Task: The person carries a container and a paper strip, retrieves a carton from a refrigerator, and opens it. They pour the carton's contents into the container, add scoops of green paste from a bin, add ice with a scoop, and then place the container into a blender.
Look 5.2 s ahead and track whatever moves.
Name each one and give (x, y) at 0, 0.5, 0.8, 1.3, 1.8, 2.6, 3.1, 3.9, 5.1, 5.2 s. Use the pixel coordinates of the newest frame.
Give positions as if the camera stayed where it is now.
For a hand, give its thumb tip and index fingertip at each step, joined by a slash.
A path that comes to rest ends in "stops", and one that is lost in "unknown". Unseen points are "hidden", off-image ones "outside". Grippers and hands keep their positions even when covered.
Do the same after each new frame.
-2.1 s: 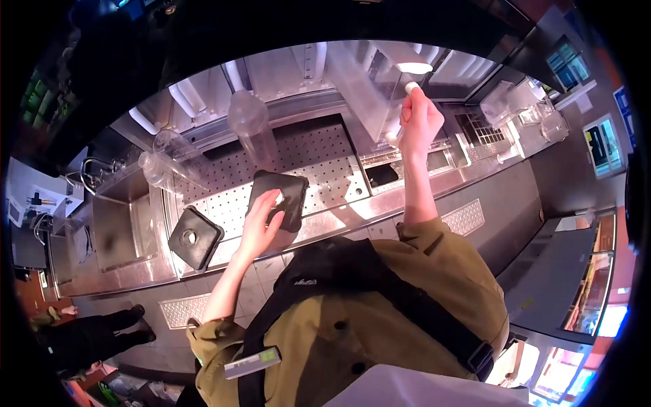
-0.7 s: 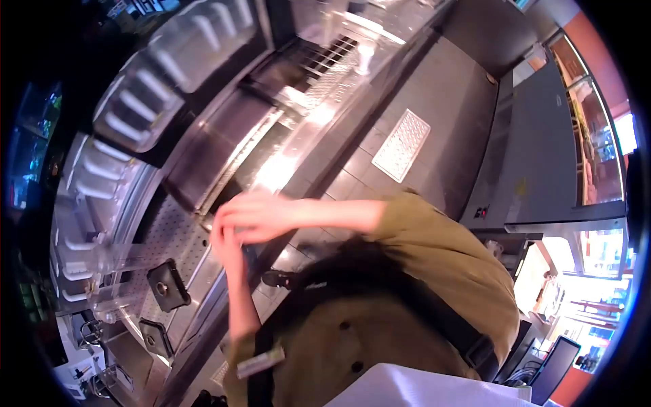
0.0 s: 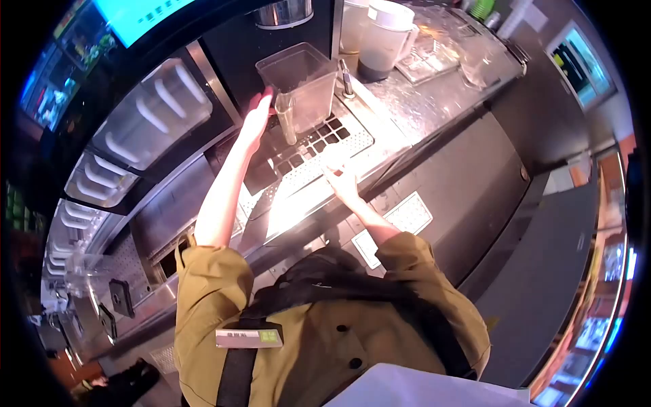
clear square blender jug with handle: (299, 90) (303, 95) (309, 104) (314, 135) (357, 161) (531, 106) (508, 52) (494, 29) (485, 22) (485, 22)
small clear measuring cup: (334, 158) (335, 69) (342, 78) (349, 99) (395, 95) (528, 72) hidden hidden hidden hidden
clear plastic bin lid: hidden hidden hidden hidden hidden hidden (464, 26) (483, 39) (489, 32) (489, 32)
left hand: (269, 92)/(267, 96) (291, 96)/(273, 93) (298, 107)/(281, 98) (301, 148)/(287, 131) (355, 176)/(342, 168) (535, 93)/(528, 90) (524, 46)/(509, 45) (509, 25)/(499, 28) (495, 13)/(487, 16) (494, 13)/(486, 15)
right hand: (324, 169)/(334, 157) (354, 79)/(344, 63) (352, 77)/(336, 70) (356, 105)/(340, 91) (388, 135)/(392, 115) (533, 101)/(532, 99) (471, 32)/(469, 29) (481, 47)/(477, 44) (475, 27)/(472, 29) (476, 25)/(472, 26)

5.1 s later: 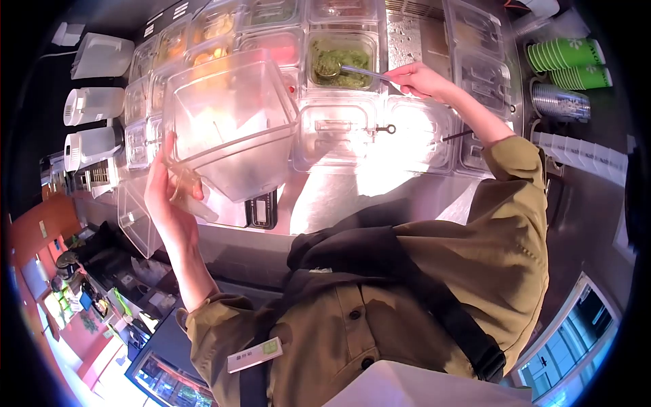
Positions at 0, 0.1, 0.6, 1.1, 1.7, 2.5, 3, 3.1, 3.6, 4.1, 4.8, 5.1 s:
clear square blender jug with handle: (232, 127) (236, 128) (248, 117) (242, 118) (257, 175) (248, 152) (242, 141) (244, 145) (234, 170) (160, 267) (134, 282) (126, 288)
clear plastic bin lid: (337, 130) (337, 130) (337, 130) (337, 130) (337, 130) (337, 130) (337, 130) (337, 130) (337, 130) (337, 130) (342, 49) hidden
long-handled metal ladle: (356, 70) (359, 63) (281, 93) (315, 46) (345, 64) (358, 65) (292, 111) (285, 119) (355, 40) (347, 71) hidden hidden
left hand: (157, 162)/(175, 137) (162, 156)/(178, 131) (170, 142)/(189, 115) (172, 157)/(189, 127) (182, 236)/(199, 196) (182, 183)/(194, 158) (175, 176)/(188, 146) (174, 184)/(188, 152) (170, 228)/(181, 191) (146, 318)/(144, 297) (132, 317)/(129, 306) (128, 314)/(127, 304)
right hand: (396, 81)/(387, 78) (404, 76)/(394, 71) (405, 84)/(347, 68) (423, 85)/(397, 68) (380, 84)/(377, 76) (411, 76)/(399, 71) (414, 114)/(369, 97) (416, 116)/(367, 104) (435, 86)/(421, 74) (369, 83)/(371, 73) (352, 55)/(356, 54) (169, 76)/(169, 65)

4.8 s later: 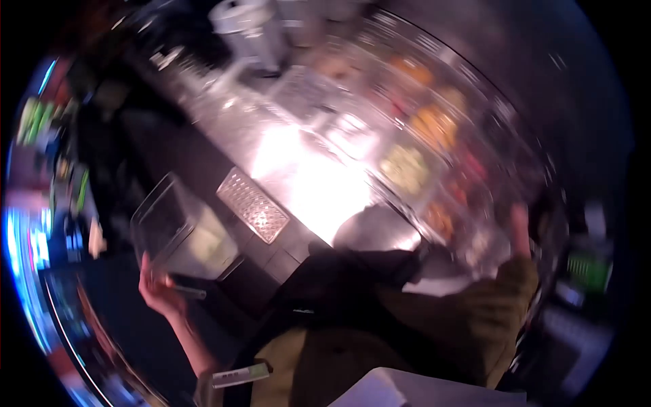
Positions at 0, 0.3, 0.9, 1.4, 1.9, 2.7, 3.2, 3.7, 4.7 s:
clear square blender jug with handle: (183, 232) (152, 222) (102, 148) (86, 119) (89, 83) (99, 54) (105, 38) (116, 26) (122, 24)
black square blender lid: hidden hidden hidden (119, 48) (137, 40) (96, 50) (102, 35) (118, 22) (123, 21)
left hand: (143, 274)/(147, 254) (127, 255)/(131, 239) (91, 172)/(93, 165) (77, 134)/(79, 131) (81, 94)/(83, 91) (96, 60)/(98, 57) (103, 42)/(104, 41) (115, 30)/(116, 29) outside
right hand: (508, 207)/(508, 207) (482, 134)/(486, 126) (131, 118)/(136, 116) (122, 64)/(126, 64) (142, 37)/(149, 31) (99, 53)/(97, 51) (102, 35)/(103, 32) (115, 23)/(119, 15) (117, 30)/(117, 30)

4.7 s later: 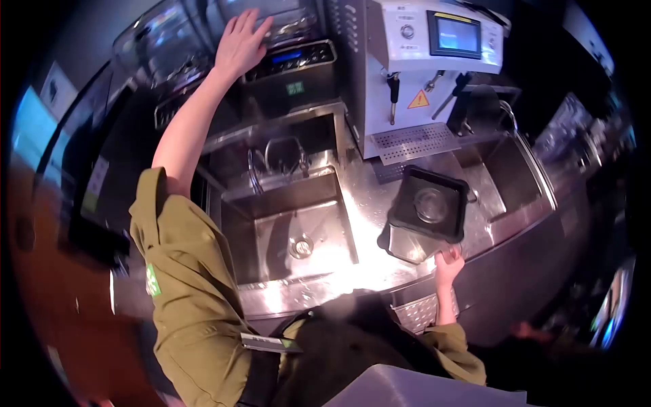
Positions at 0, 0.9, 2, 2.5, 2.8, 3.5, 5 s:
clear square blender jug with handle: (422, 222) (465, 256) (599, 197) (586, 159) (569, 161) (592, 160) hidden
black square blender lid: (429, 205) (396, 156) hidden hidden hidden hidden hidden
steel ice bin lid: (575, 151) (575, 151) (575, 151) (575, 151) (578, 150) (574, 142) (596, 143)
left hand: (261, 43)/(270, 19) (447, 143)/(453, 141) (597, 196)/(597, 201) (590, 164)/(587, 161) (573, 163)/(573, 165) (593, 159)/(595, 160) (597, 157)/(597, 158)
right hand: (437, 254)/(443, 252) (469, 303)/(473, 306) (598, 206)/(599, 207) (591, 174)/(590, 172) (580, 167)/(578, 166) (569, 152)/(568, 152) (573, 162)/(572, 163)

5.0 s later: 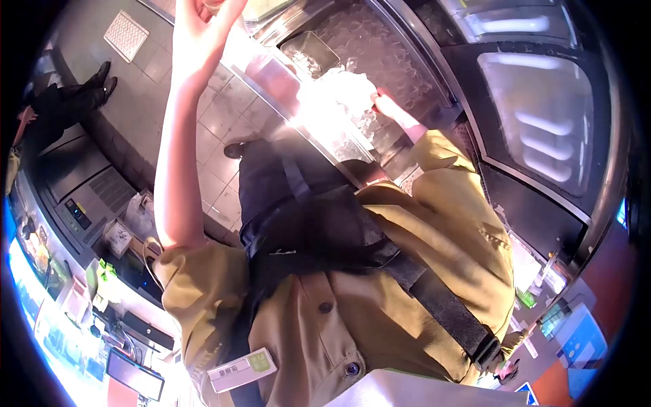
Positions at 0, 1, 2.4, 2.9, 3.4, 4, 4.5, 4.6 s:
clear square blender jug with handle: hidden outside outside outside outside outside (83, 60) (58, 74)
ice scoop: (346, 92) hidden outside hidden hidden (311, 51) hidden hidden
left hand: outside (209, 9)/outside (187, 22)/outside unknown
right hand: (371, 95)/(369, 99) outside outside unknown

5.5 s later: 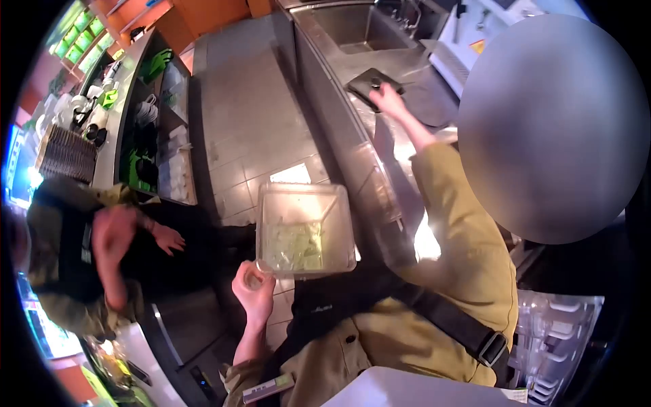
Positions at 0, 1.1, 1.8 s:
clear square blender jug with handle: (304, 230) (371, 15) (372, 3)
black square blender lid: (374, 89) (381, 2) (386, 1)
left hand: (268, 276)/(262, 274) (348, 17)/(362, 21) outside
right hand: (371, 93)/(381, 85) (382, 24)/(382, 19) outside/(413, 0)

